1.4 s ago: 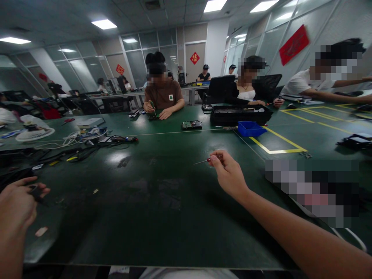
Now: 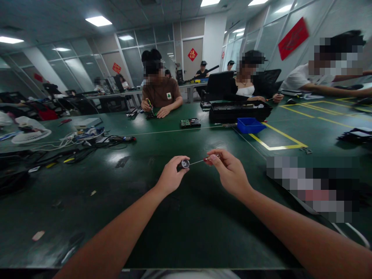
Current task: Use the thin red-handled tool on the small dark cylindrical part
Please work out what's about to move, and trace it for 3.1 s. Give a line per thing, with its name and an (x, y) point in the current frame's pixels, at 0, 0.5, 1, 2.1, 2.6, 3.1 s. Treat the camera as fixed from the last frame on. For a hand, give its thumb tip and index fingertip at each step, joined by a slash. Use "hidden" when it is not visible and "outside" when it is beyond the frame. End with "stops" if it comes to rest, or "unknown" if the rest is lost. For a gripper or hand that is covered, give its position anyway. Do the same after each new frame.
left hand: (187, 169)/(190, 160) (190, 170)/(191, 160) (190, 170)/(192, 159) (190, 172)/(193, 160) (189, 168)/(188, 158) (183, 164)/(181, 158)

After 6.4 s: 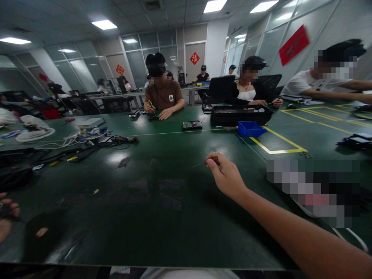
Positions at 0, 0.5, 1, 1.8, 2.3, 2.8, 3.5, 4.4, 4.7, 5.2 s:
thin red-handled screwdriver: (205, 163) (205, 163) (207, 160) (211, 156) (207, 161) (208, 159) (207, 162) (211, 158) stops
dark cylindrical part with silver rim: hidden (44, 189) (145, 155) (183, 159) (188, 163) stops
right hand: (209, 160)/(205, 160) (208, 161)/(205, 160) (212, 159)/(208, 158) (214, 156)/(213, 153) (211, 160)/(208, 157) (212, 157)/(211, 156) (212, 159)/(209, 161) (219, 150)/(215, 155) (219, 151)/(214, 153) (215, 153)/(212, 154)

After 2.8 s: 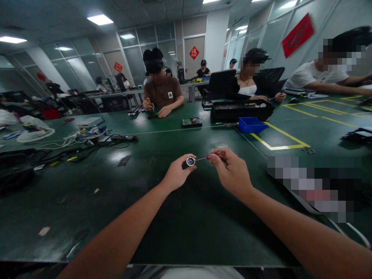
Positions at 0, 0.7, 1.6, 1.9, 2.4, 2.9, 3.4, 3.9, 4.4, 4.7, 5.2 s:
right hand: (211, 155)/(210, 154) (211, 157)/(208, 159) (219, 148)/(215, 153) (218, 148)/(214, 151) (214, 151)/(211, 152) (213, 151)/(210, 155) (210, 155)/(205, 158) (211, 156)/(206, 154) (209, 155)/(210, 155) (214, 149)/(213, 154) (214, 152)/(211, 154)

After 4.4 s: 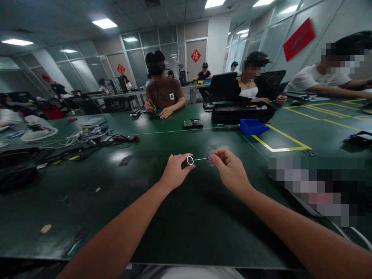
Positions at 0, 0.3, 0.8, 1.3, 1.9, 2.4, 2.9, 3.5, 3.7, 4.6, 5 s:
left hand: (194, 166)/(193, 156) (193, 165)/(194, 155) (194, 167)/(195, 156) (195, 168)/(196, 156) (195, 169)/(197, 156) (195, 169)/(196, 157) (195, 170)/(196, 160) (190, 165)/(191, 155) (191, 166)/(192, 157) (187, 162)/(187, 155) (193, 171)/(190, 165)
right hand: (211, 155)/(211, 155) (216, 150)/(214, 155) (215, 152)/(212, 154) (211, 156)/(209, 156) (211, 157)/(208, 157) (212, 156)/(209, 157) (210, 158)/(207, 159) (217, 150)/(216, 154) (217, 150)/(214, 154) (214, 153)/(215, 152) (213, 155)/(212, 154)

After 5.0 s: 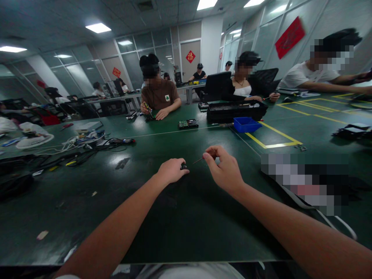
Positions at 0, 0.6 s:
dark cylindrical part with silver rim: (184, 166) (166, 157)
left hand: (188, 171)/(185, 165) (177, 156)/(176, 155)

